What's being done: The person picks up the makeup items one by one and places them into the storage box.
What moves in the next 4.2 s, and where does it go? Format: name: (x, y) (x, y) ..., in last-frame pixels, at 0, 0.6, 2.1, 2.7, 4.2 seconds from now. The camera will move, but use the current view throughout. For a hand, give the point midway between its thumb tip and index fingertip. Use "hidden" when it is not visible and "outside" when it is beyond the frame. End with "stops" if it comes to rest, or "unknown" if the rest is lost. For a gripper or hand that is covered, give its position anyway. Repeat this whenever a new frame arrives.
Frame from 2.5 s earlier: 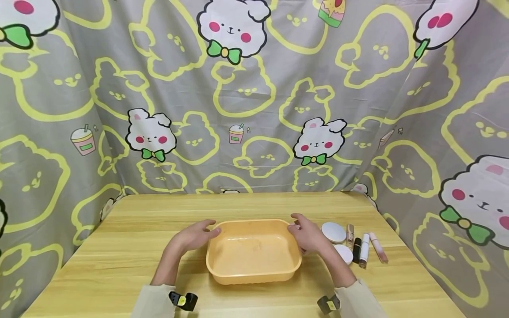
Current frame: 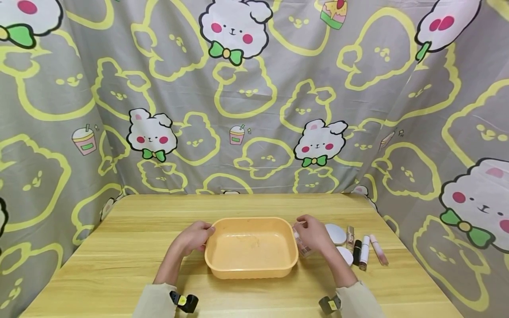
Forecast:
right hand: (297, 223) (302, 222) (304, 224) (303, 226) (304, 233)

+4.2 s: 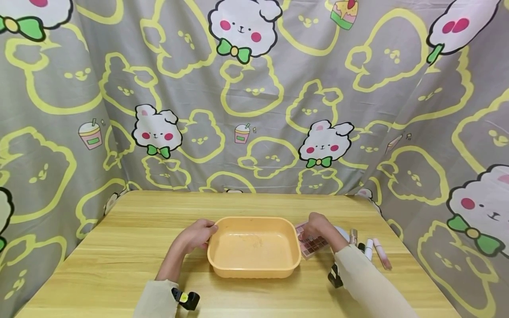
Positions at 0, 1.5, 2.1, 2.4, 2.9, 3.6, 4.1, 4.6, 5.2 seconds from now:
square eyeshadow palette: (311, 239) (311, 235) (312, 233) (312, 231) (314, 224) (311, 209) (299, 212) (287, 223) (276, 236)
right hand: (307, 234) (311, 224) (315, 217) (317, 215) (321, 207) (318, 192) (305, 195) (292, 204) (279, 216)

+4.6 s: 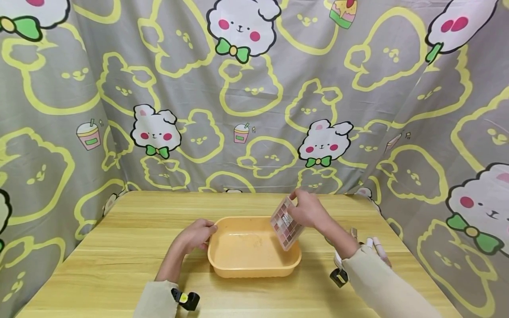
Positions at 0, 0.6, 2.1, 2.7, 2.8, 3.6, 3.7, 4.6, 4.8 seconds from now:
square eyeshadow palette: (287, 223) (276, 236) (255, 242) (250, 244) (249, 245) (241, 247) (240, 248) stops
right hand: (291, 204) (278, 216) (264, 228) (260, 238) (259, 240) (255, 249) (254, 250) (251, 252) (251, 253)

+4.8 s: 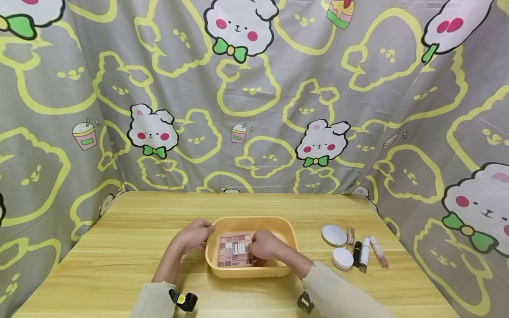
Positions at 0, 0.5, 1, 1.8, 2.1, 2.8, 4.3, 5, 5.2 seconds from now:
right hand: (249, 253) (252, 254) (249, 255) (253, 244) (254, 245) (257, 240) (295, 210) (314, 215) (318, 219)

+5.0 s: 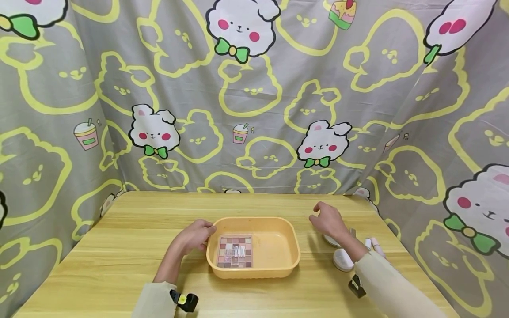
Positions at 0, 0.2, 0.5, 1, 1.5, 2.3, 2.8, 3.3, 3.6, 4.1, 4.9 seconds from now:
right hand: (315, 215) (319, 219) (324, 224) (329, 230) (331, 236) (331, 237) (328, 236) (324, 236) stops

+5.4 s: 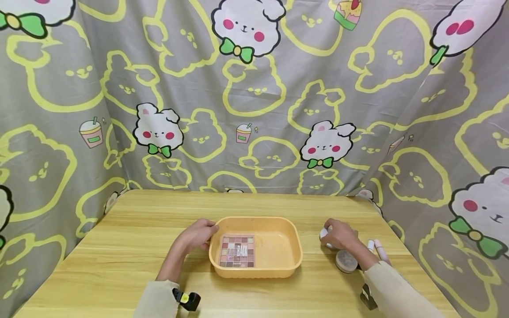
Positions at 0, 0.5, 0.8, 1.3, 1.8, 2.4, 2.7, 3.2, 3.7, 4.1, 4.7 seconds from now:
flat round silver compact: (332, 236) (330, 234) (329, 231) (322, 227) (314, 221) (304, 219) (299, 218) (289, 220) (282, 228) (277, 234) (271, 243)
right hand: (326, 236) (324, 234) (323, 233) (315, 227) (308, 221) (297, 219) (292, 220) (283, 222) (275, 231) (271, 239) (265, 248)

